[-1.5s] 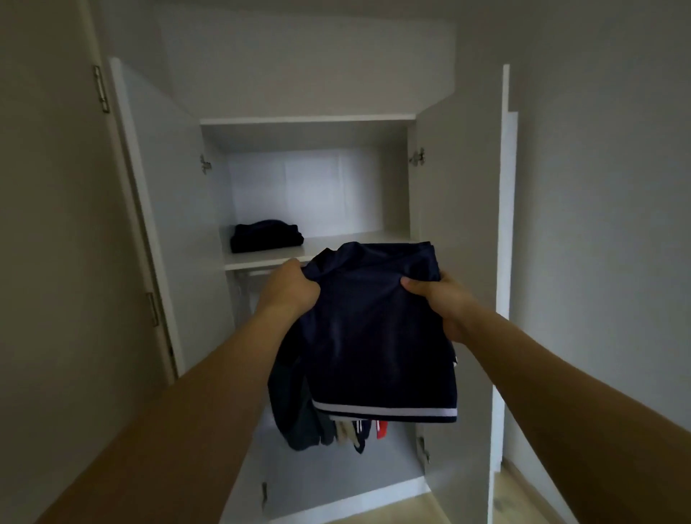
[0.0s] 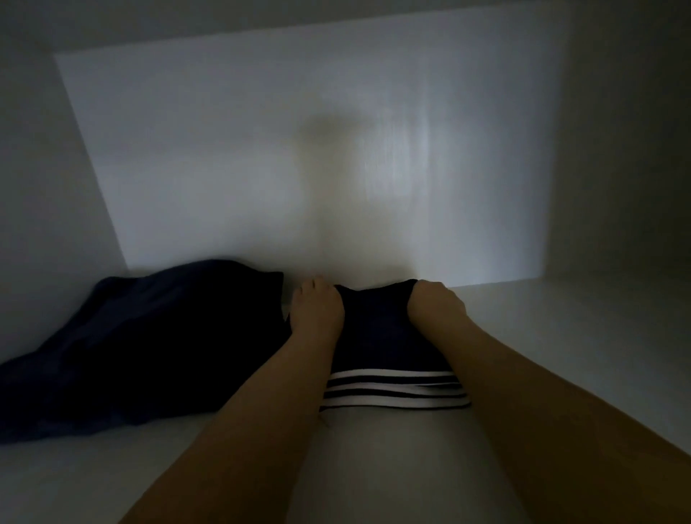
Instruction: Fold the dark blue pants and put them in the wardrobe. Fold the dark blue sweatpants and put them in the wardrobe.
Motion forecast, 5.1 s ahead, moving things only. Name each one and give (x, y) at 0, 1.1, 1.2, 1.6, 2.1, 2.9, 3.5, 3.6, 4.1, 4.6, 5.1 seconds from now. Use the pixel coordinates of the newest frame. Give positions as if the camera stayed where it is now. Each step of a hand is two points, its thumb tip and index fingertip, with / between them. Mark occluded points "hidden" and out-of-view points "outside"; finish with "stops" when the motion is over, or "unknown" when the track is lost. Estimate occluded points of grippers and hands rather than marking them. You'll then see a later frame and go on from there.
dark blue pants with white stripes: (380, 346) (405, 447) stops
left hand: (327, 300)/(324, 294) (462, 282)/(447, 269) (538, 304)/(515, 283) unknown
right hand: (425, 303)/(416, 311) (597, 331)/(629, 291) outside unknown

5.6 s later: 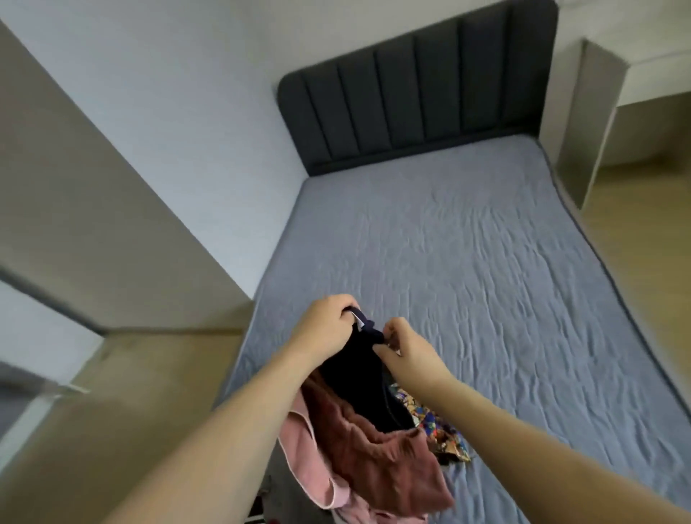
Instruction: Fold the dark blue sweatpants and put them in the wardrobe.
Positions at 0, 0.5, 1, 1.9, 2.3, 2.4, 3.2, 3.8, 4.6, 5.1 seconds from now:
dark blue sweatpants with white side stripes: (362, 378) (354, 389) (369, 318) (470, 288) (526, 292) (523, 287) (353, 236) (416, 348) (473, 409) (500, 415)
left hand: (347, 318)/(359, 322) (345, 296)/(361, 297) (289, 208)/(320, 210) unknown
right hand: (378, 346)/(385, 342) (377, 360)/(373, 360) (431, 237)/(423, 250) unknown

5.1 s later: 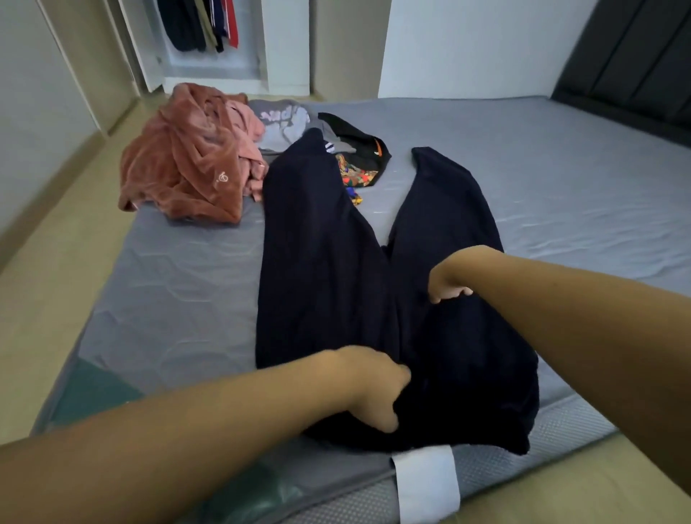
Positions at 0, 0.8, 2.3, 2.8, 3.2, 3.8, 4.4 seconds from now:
dark blue sweatpants with white side stripes: (383, 313) (423, 289) (489, 248) (439, 242) (434, 257) (443, 243) (452, 237)
left hand: (394, 424)/(395, 390) (413, 260)/(403, 262) (489, 202)/(487, 211) (439, 211)/(420, 200) (444, 211)/(428, 198) (452, 199)/(438, 184) (452, 197)/(439, 182)
right hand: (436, 297)/(443, 296) (479, 225)/(474, 228) (576, 167)/(595, 152) (508, 162)/(509, 176) (484, 171)/(494, 165) (464, 178)/(474, 177) (479, 132)/(479, 130)

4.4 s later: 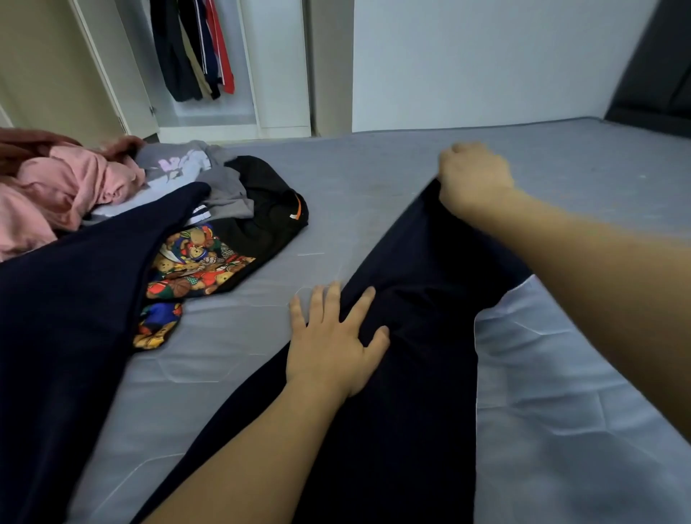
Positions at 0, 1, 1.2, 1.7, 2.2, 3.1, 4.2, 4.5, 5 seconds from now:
dark blue sweatpants with white side stripes: (389, 411) (227, 503) outside (137, 514) outside hidden (313, 463) (354, 409) (360, 417)
left hand: (384, 325)/(367, 282) (104, 423)/(83, 372) (93, 405)/(110, 358) (24, 491)/(90, 408) outside unknown
right hand: (451, 182)/(452, 178) (356, 299)/(373, 281) (185, 276)/(189, 284) (239, 271)/(272, 257) (4, 520)/(114, 416) outside (422, 464)/(419, 458) (488, 399)/(478, 393) (574, 376)/(516, 350)

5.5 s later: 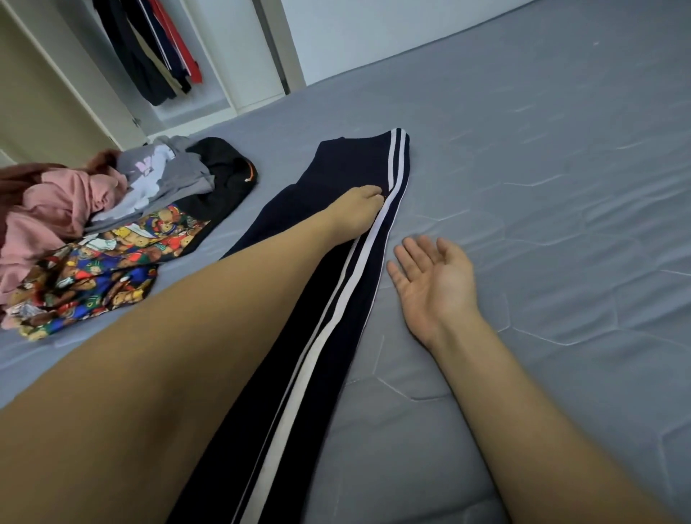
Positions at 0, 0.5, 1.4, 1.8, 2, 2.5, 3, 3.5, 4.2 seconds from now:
dark blue sweatpants with white side stripes: (302, 330) (227, 428) outside outside outside outside (111, 443) (162, 402) outside
left hand: (378, 196)/(389, 205) (191, 435)/(172, 369) outside outside unknown
right hand: (432, 241)/(411, 235) (332, 336)/(354, 279) outside/(240, 468) unknown

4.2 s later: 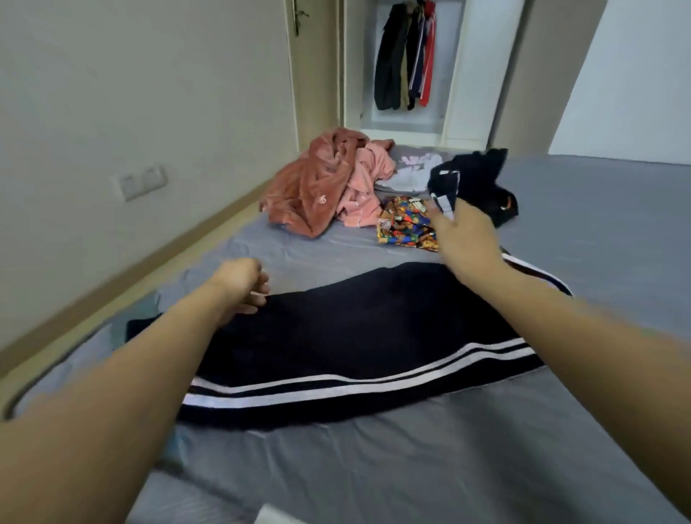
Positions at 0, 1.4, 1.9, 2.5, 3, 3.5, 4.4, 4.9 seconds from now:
dark blue sweatpants with white side stripes: (373, 335) (313, 339) (321, 347) (317, 343) (343, 343) (362, 330) (405, 330) (399, 338)
left hand: (259, 269)/(267, 282) (177, 299)/(146, 303) (170, 320)/(164, 309) (182, 304)/(188, 313) (175, 328)/(209, 297) (348, 258)/(349, 259) (367, 289)/(358, 281) (370, 295)/(347, 290)
right hand: (430, 201)/(431, 220) (313, 340)/(341, 311) (240, 403)/(240, 362) (219, 409)/(232, 382) (260, 380)/(229, 349) (404, 296)/(386, 302) (447, 313)/(448, 308) (441, 311)/(446, 325)

